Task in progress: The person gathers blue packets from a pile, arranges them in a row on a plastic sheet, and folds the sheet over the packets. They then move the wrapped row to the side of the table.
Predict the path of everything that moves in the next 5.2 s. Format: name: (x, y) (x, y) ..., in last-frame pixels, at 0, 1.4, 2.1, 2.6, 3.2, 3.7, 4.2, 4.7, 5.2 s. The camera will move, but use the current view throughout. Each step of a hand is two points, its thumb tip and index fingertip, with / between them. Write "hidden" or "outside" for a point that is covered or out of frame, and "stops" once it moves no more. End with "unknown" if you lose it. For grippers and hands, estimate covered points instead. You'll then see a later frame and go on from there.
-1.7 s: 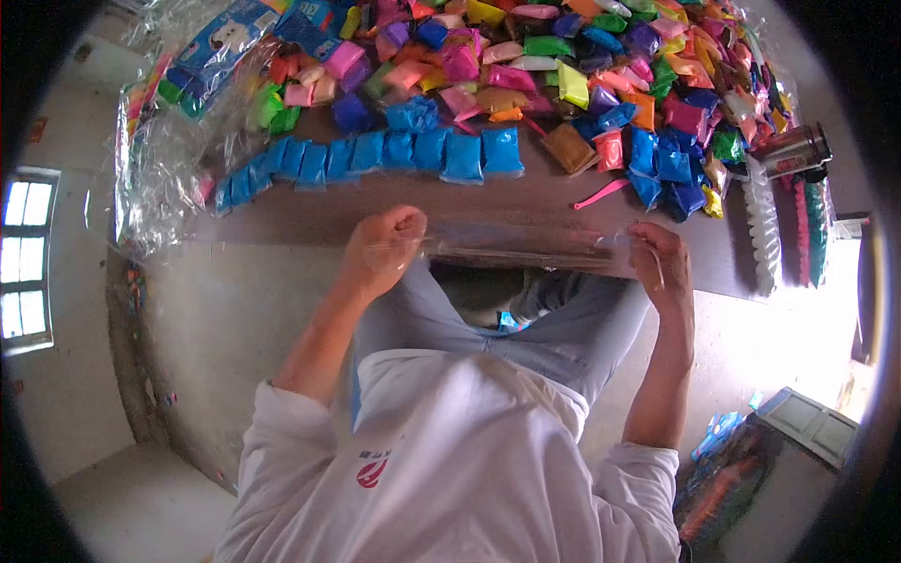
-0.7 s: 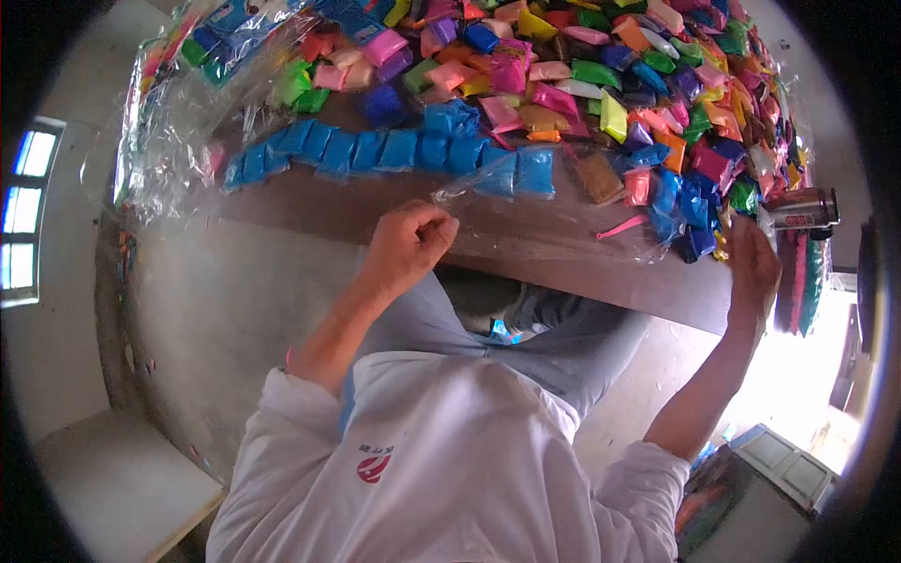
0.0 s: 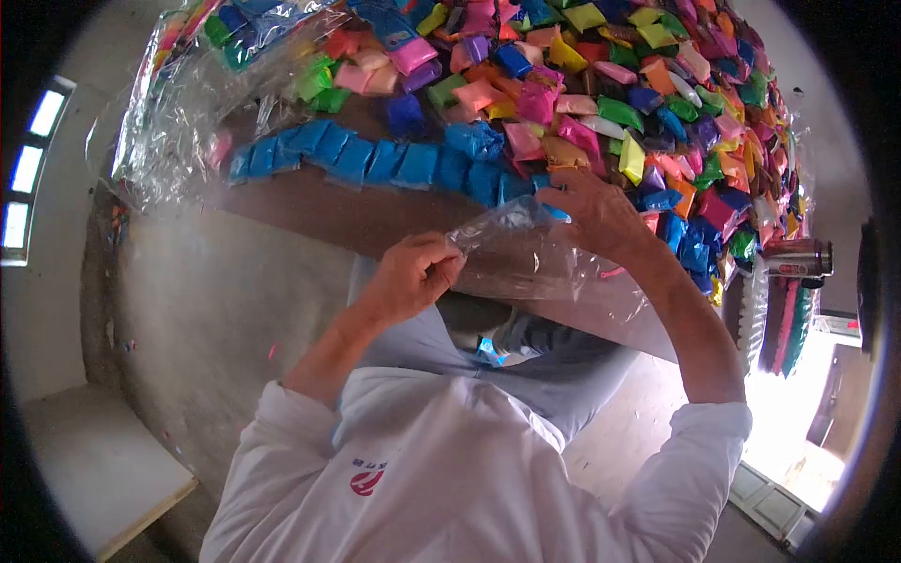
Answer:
clear plastic bag: (542, 256) (522, 265) (524, 261) (556, 254) (559, 264) (551, 265) (546, 265) (548, 257) (546, 257)
blue clay packet: (550, 198) (514, 190) (540, 175) (612, 296) (520, 288) (517, 274) (509, 288) (501, 268) (501, 270)
left hand: (457, 262)/(455, 257) (447, 294)/(449, 284) (451, 286)/(454, 278) (479, 269)/(480, 262) (496, 274)/(489, 269) (486, 292)/(484, 275) (478, 300)/(477, 271) (487, 297)/(488, 243) (485, 296)/(494, 245)
right hand: (565, 230)/(549, 198) (521, 222)/(505, 188) (539, 191)/(538, 167) (640, 310)/(638, 276) (532, 278)/(539, 271) (523, 265)/(529, 249) (509, 314)/(510, 263) (495, 297)/(508, 242) (492, 298)/(509, 235)

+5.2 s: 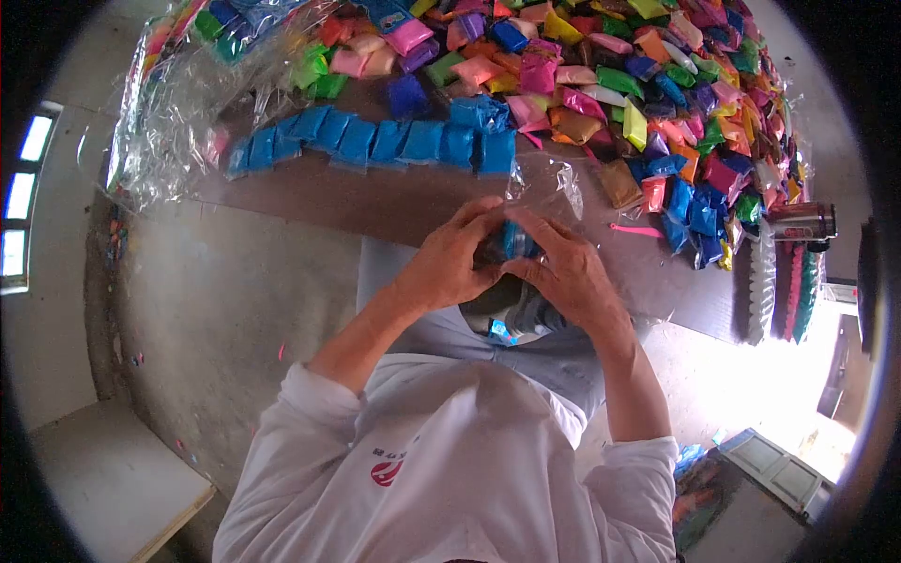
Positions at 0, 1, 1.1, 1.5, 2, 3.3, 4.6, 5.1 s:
clear plastic bag: (560, 222) (572, 213) (577, 214) (585, 219) (579, 218) (566, 250) (580, 236) (590, 237)
blue clay packet: (515, 239) (524, 227) (525, 228) (532, 226) (524, 223) stops
bunch of blue clay packets: (459, 146) (459, 146) (459, 146) (459, 146) (459, 146) (431, 142) (589, 255) (555, 254)
left hand: (500, 267)/(507, 214) (518, 215)/(517, 204) (522, 220)/(521, 204) (524, 219)/(514, 198) (537, 224)/(518, 201) (534, 233)/(518, 199) (532, 230)/(518, 205) (533, 230)/(520, 207)
right hand: (510, 268)/(522, 202) (525, 254)/(533, 196) (524, 252)/(535, 193) (526, 259)/(549, 209) (526, 256)/(548, 236) (461, 174)/(441, 126) (592, 243)/(590, 236) (552, 274)/(571, 232)

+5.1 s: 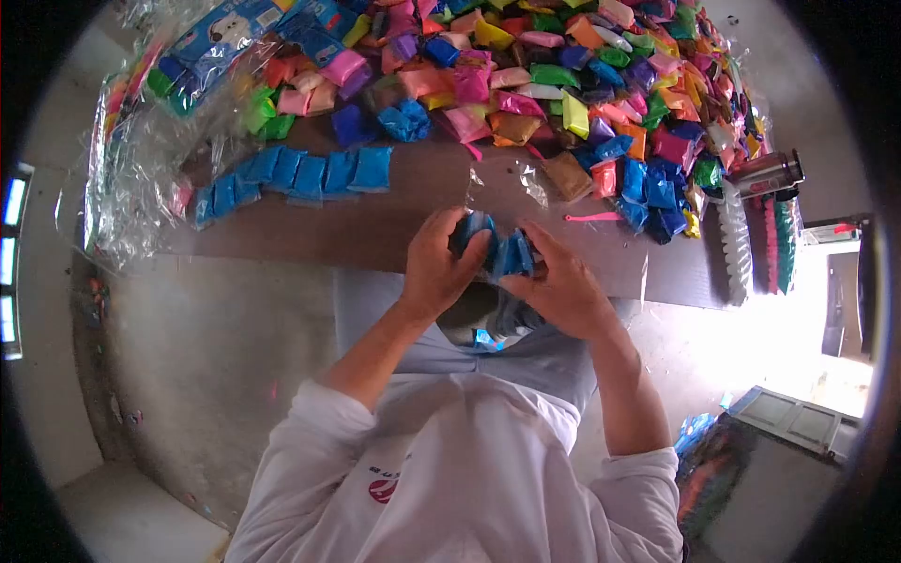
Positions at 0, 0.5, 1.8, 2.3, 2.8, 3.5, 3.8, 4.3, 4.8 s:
clear plastic bag: (542, 232) (533, 229) (535, 226) (541, 227) (541, 231) (538, 234) (529, 255) (513, 260) (511, 263)
bunch of blue clay packets: (512, 255) (514, 247) (510, 251) (512, 246) (508, 255) (506, 260) (503, 257) (491, 263) (491, 264)
right hand: (510, 275)/(524, 231) (501, 265)/(541, 209) (494, 281)/(528, 216) (491, 273)/(530, 221) (524, 285)/(527, 234) (525, 283)/(521, 223) (535, 238)/(530, 196) (369, 189)/(354, 145) (379, 180)/(363, 145)

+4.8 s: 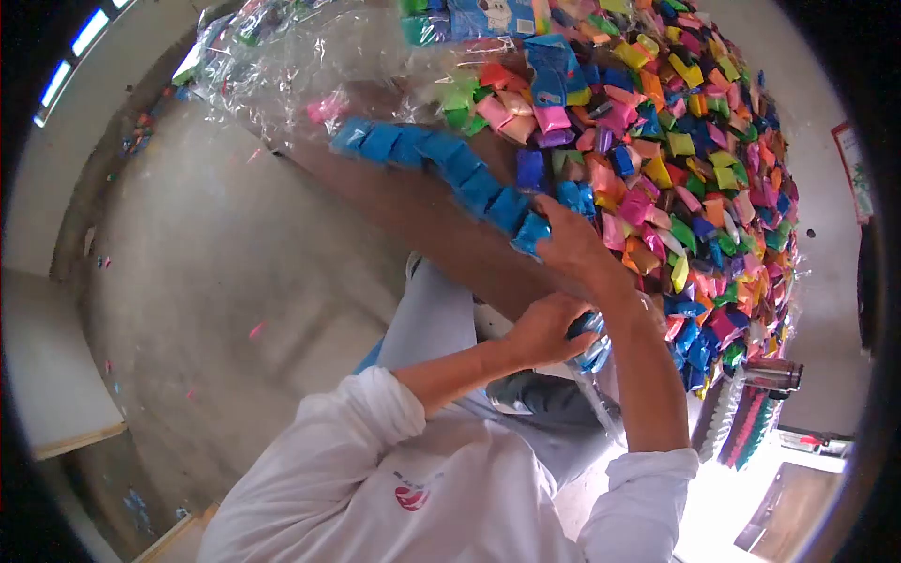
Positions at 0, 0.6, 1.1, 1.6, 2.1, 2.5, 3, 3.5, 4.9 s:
clear plastic bag: (602, 359) (610, 360) (605, 362) (622, 338) (617, 361) (624, 362) (631, 317) (630, 309) (621, 301)
blue clay packet: (586, 328) (586, 326) (584, 328) (575, 333) (588, 325) (592, 326) (590, 277) (592, 276) (587, 281)
bunch of blue clay packets: (594, 353) (595, 352) (594, 355) (583, 363) (592, 353) (594, 353) (594, 303) stops
bunch of blue clay packets: (510, 213) (514, 214) (511, 207) (505, 207) (664, 297) (630, 383) (624, 318) stops
left hand: (590, 340)/(593, 306) (589, 338)/(592, 306) (589, 340)/(594, 307) (590, 340)/(595, 305) (588, 336)/(588, 310) (593, 335)/(591, 310) (597, 279)/(585, 265) (598, 272)/(583, 259) (571, 315)/(571, 259)
right hand: (541, 236)/(543, 199) (544, 244)/(546, 220) (531, 229)/(540, 197) (500, 227)/(512, 182) (655, 307)/(673, 268) (630, 381)/(630, 370) (621, 314)/(616, 305) (602, 328)/(627, 304) (605, 334)/(627, 285)

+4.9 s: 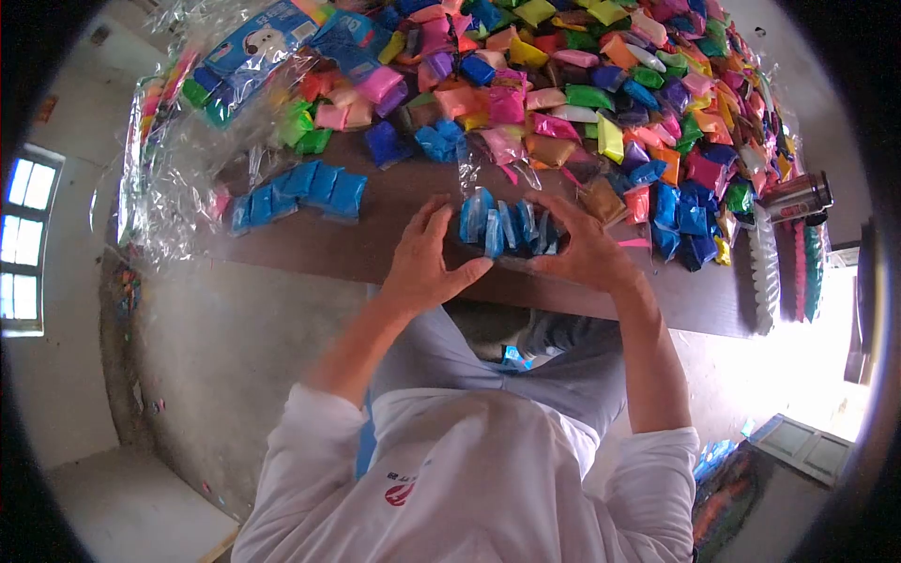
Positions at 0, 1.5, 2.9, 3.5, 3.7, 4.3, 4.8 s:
clear plastic bag: (535, 214) (504, 225) (519, 223) (520, 226) (521, 227) (527, 234) (519, 236)
bunch of blue clay packets: (535, 231) (521, 239) (529, 241) (528, 243) (528, 244) (536, 255) (529, 255)
left hand: (483, 260)/(454, 204) (446, 253)/(425, 215) (470, 264)/(442, 218) stops
right hand: (539, 258)/(533, 193) (355, 171)/(354, 149) (529, 253)/(514, 188) (528, 282)/(510, 205) (524, 282)/(512, 210) (543, 219)/(535, 213) (555, 273)/(543, 225)

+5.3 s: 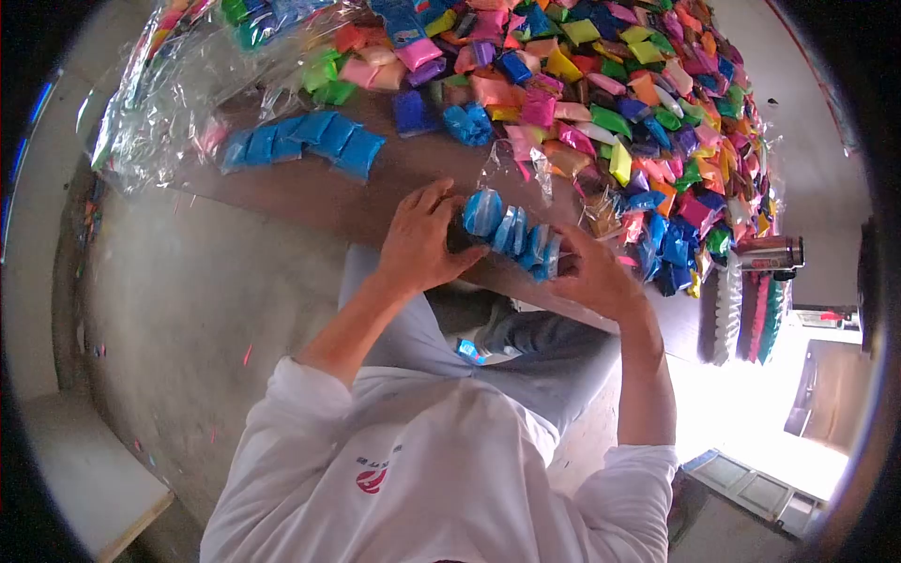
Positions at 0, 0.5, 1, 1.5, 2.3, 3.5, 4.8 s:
clear plastic bag: (538, 228) (543, 231) (536, 208) (527, 203) (551, 236) stops
bunch of blue clay packets: (349, 145) (349, 145) (349, 146) (347, 132) (398, 194) (568, 275) (562, 281)
right hand: (551, 282)/(556, 228) (678, 247)/(675, 232) (362, 176)/(377, 127) (345, 136)/(354, 100) (385, 216)/(409, 167) (582, 294)/(581, 259) (584, 272)/(578, 266)

